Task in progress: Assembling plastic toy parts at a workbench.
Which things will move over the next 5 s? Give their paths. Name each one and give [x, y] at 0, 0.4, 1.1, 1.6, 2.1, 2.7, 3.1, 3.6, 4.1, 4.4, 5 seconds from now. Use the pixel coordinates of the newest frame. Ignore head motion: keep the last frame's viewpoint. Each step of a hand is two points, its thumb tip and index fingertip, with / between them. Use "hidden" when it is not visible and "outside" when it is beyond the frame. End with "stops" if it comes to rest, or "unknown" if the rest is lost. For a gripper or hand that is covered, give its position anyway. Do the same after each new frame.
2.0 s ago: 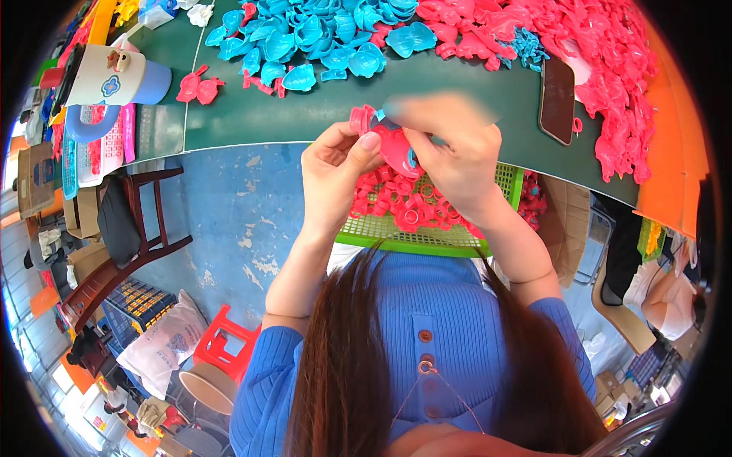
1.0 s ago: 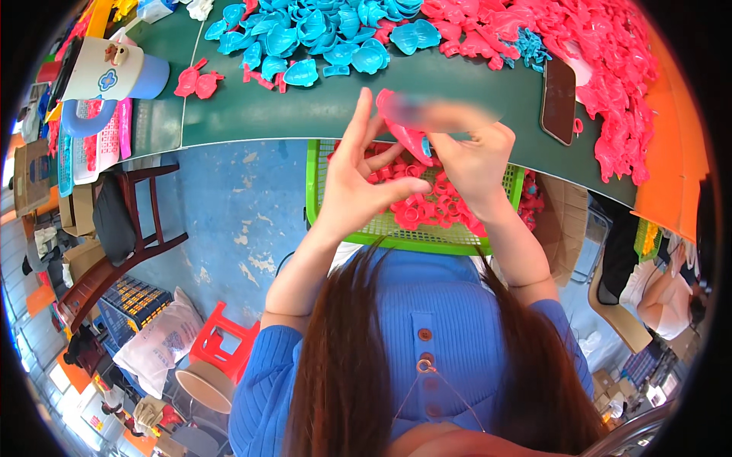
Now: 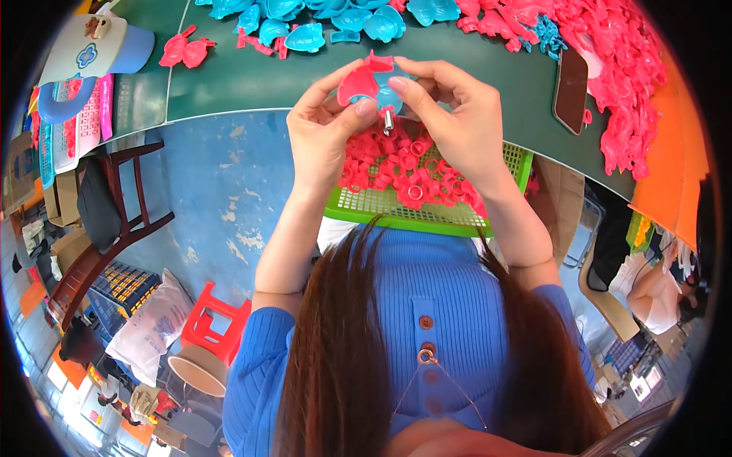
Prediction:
pink toy shell half with metal pin: [359, 85] [318, 77] [307, 65] [336, 58] [395, 66] [420, 97] [425, 100] [423, 103] [432, 101] [449, 106] [454, 135]
blue toy belly piece: [388, 91] [347, 78] [336, 60] [365, 56] [426, 75] [447, 116] hidden hidden hidden hidden [457, 120]
pink toy shell half: hidden hidden hidden hidden [477, 88] [473, 94] [457, 100] [453, 102] [450, 98] [464, 103] [464, 100]
left hand: [371, 103]/[354, 65] [329, 95]/[310, 60] [319, 86]/[293, 52] [348, 78]/[326, 41] [400, 81]/[387, 46] [421, 109]/[421, 87] [432, 110]/[436, 97] [430, 108]/[435, 103] [420, 93]/[435, 93] [458, 131]/[427, 43] [451, 151]/[441, 93]
right hand: [400, 88]/[397, 67] [386, 13]/[386, 10] outside unknown

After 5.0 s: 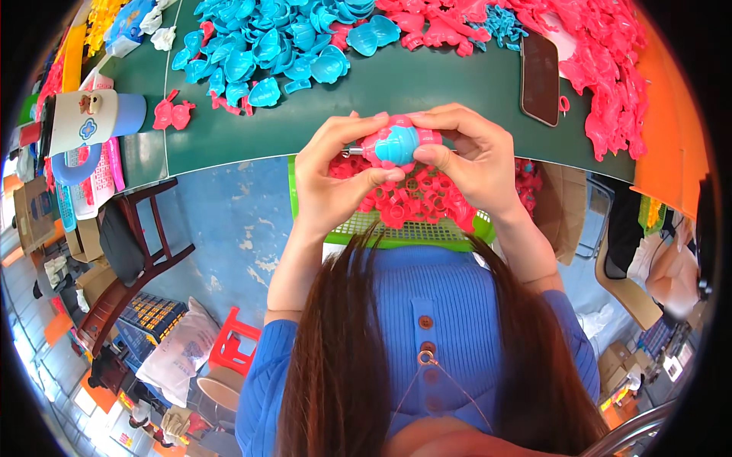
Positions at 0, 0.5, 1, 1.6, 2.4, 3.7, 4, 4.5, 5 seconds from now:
pink toy shell half with metal pin: [396, 160] [400, 175] [337, 158] [391, 183] [416, 192] [486, 206] [482, 209] [530, 198] hidden
blue toy belly piece: [397, 145] [398, 156] [330, 143] [388, 166] [411, 176] [481, 183] [479, 189] hidden hidden
pink toy shell half: [400, 123] [404, 136] [337, 126] [397, 151] [421, 161] [496, 181] [492, 183] [534, 192] hidden
pink ring cap: hidden hidden hidden [429, 168] [450, 178] [513, 185] [503, 185] [544, 198] hidden
left hand: [399, 174]/[377, 122] [402, 182]/[378, 125] [335, 163]/[311, 126] [392, 191]/[374, 147] [414, 205]/[395, 158] [478, 201]/[468, 174] [479, 203]/[468, 179] [506, 395]/[535, 367] outside
right hand: [420, 157]/[414, 119] [422, 176]/[414, 128] [389, 195]/[383, 191] [431, 179]/[440, 150] [449, 191]/[449, 160] [496, 204]/[518, 168] [494, 204]/[511, 170] [541, 195]/[546, 192] [540, 182]/[539, 172]

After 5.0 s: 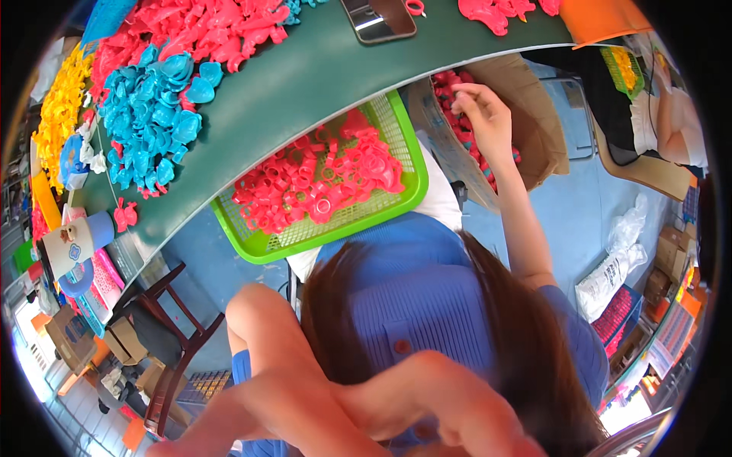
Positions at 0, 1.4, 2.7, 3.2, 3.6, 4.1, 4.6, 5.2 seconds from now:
pink toy shell half: hidden hidden hidden outside outside outside outside [419, 1]
right hand: [461, 101]/[457, 91] [388, 145]/[382, 135] unknown

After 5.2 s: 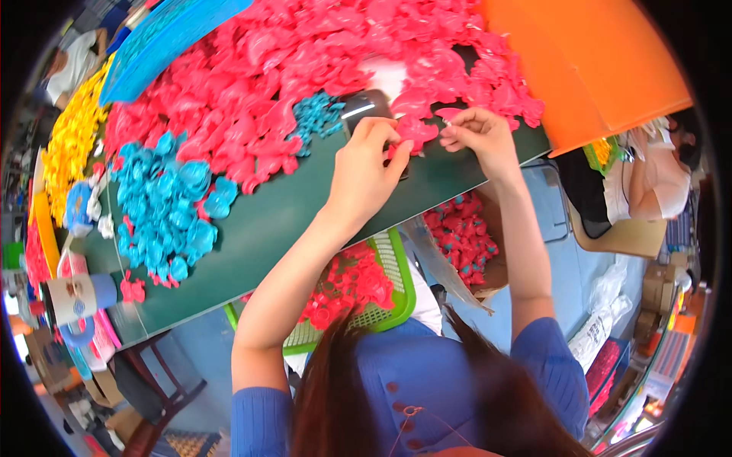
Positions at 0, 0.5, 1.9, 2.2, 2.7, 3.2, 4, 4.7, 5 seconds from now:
pink toy shell half: [412, 134] [291, 216] [261, 273] [268, 261] [258, 258] [287, 252] [286, 255] [263, 243] [223, 252]
small metal pin: [447, 122] [298, 215] [262, 269] [269, 254] [257, 240] [265, 229] [264, 231] [239, 241] [200, 264]
small blue toy teeth insert: hidden hidden hidden hidden [339, 175] [304, 240] [277, 245] [256, 256] [214, 275]
left hand: [409, 148]/[395, 142] [294, 238]/[284, 238] [229, 271]/[245, 258] [228, 260]/[254, 244] [224, 267]/[245, 244] [286, 271]/[259, 249] [286, 275]/[260, 254] [253, 278]/[223, 248] [212, 288]/[195, 265]
right hand: [452, 130]/[451, 124] [308, 218]/[302, 208] [272, 272]/[264, 272] [282, 244]/[272, 237] [339, 206]/[336, 183] [312, 251]/[306, 240] [300, 255]/[282, 247] [273, 269]/[259, 253] [246, 253]/[231, 241]

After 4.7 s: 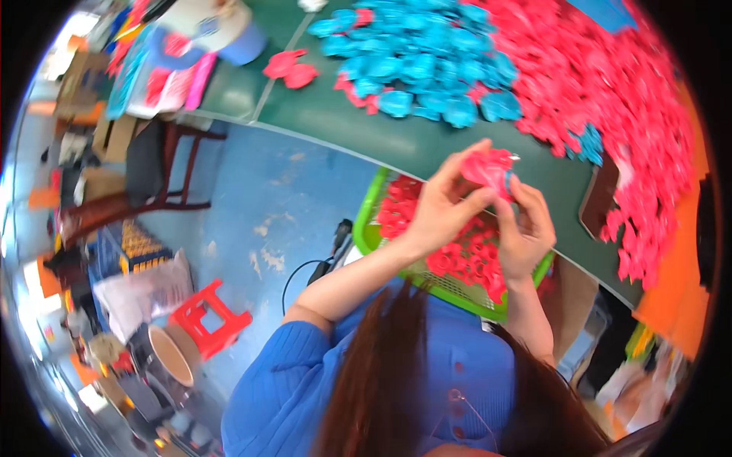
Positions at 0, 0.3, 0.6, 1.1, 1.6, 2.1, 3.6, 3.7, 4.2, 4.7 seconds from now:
pink toy shell half: [486, 169] [448, 145] [424, 143] [416, 140] [470, 165] [492, 196] [484, 203] [484, 203] [493, 193] [470, 174]
small metal pin: [514, 158] [470, 132] [461, 131] [447, 129] [500, 169] [514, 213] hidden hidden hidden [482, 208]
small blue toy teeth insert: [508, 181] [472, 154] [453, 154] [443, 148] [483, 182] [496, 217] [489, 222] [490, 222] [497, 220] [468, 189]
blue toy belly piece: hidden hidden hidden [503, 127] [536, 172] [535, 198] [494, 189] [494, 190] [504, 190] [488, 179]
left hand: [492, 193]/[481, 141] [461, 162]/[448, 124] [434, 158]/[423, 123] [412, 148]/[411, 120] [459, 162]/[465, 142] [483, 188]/[491, 175] [479, 187]/[489, 186] [479, 187]/[490, 187] [492, 212]/[495, 177] [480, 198]/[472, 147]
right hand: [499, 201]/[509, 181] [508, 171]/[503, 148] [458, 125]/[455, 106] [512, 128]/[507, 110] [530, 177]/[545, 150] [542, 208]/[548, 189] [508, 195]/[507, 183] [505, 197]/[506, 185] [513, 194]/[516, 187] [497, 180]/[507, 168]

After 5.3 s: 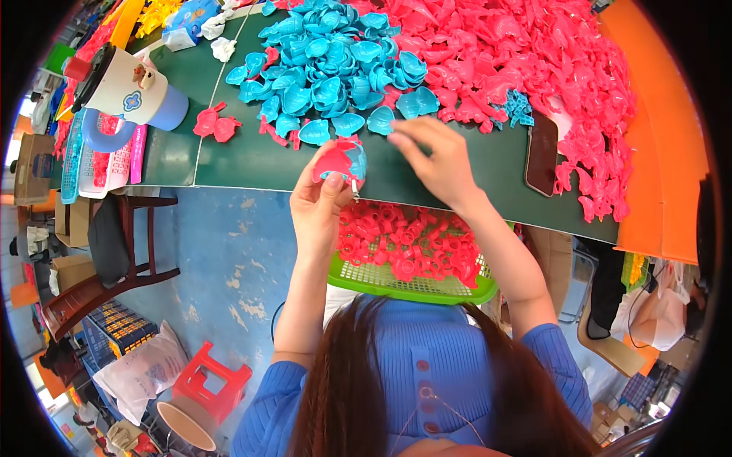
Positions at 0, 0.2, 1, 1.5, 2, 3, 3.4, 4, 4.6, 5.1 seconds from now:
pink toy shell half: [334, 161] [335, 158] [360, 159] [376, 171] [377, 172] [387, 166] [390, 169] [398, 188] [408, 214] [380, 202]
small metal pin: [355, 187] [355, 185] [377, 187] [385, 203] [385, 201] [391, 183] [395, 188] [374, 158] [375, 201] [348, 195]
small blue toy teeth insert: [334, 175] [335, 173] [359, 172] [379, 180] [379, 179] [386, 163] [390, 164] hidden hidden hidden
blue toy belly piece: [357, 161] [358, 158] [384, 164] hidden hidden hidden hidden [402, 178] [407, 200] [374, 191]
pink toy shell half: hidden hidden [409, 101] [401, 176] [398, 174] [403, 162] [406, 165] [412, 166] [415, 185] [384, 179]
left hand: [334, 172]/[329, 148] [334, 170]/[330, 147] [366, 171]/[360, 144] [373, 176]/[387, 163] [375, 172]/[390, 171] [383, 178]/[383, 155] [400, 196]/[379, 146] [381, 177]/[392, 172] [418, 225]/[411, 174] [389, 214]/[377, 168]
right hand: [396, 142]/[395, 125] [395, 108]/[396, 92] [414, 121]/[416, 93] [414, 202]/[403, 158] [406, 201]/[402, 162] [411, 188]/[407, 152] [415, 191]/[411, 153] [409, 208]/[408, 147] [428, 214]/[428, 183] [392, 244]/[393, 241]

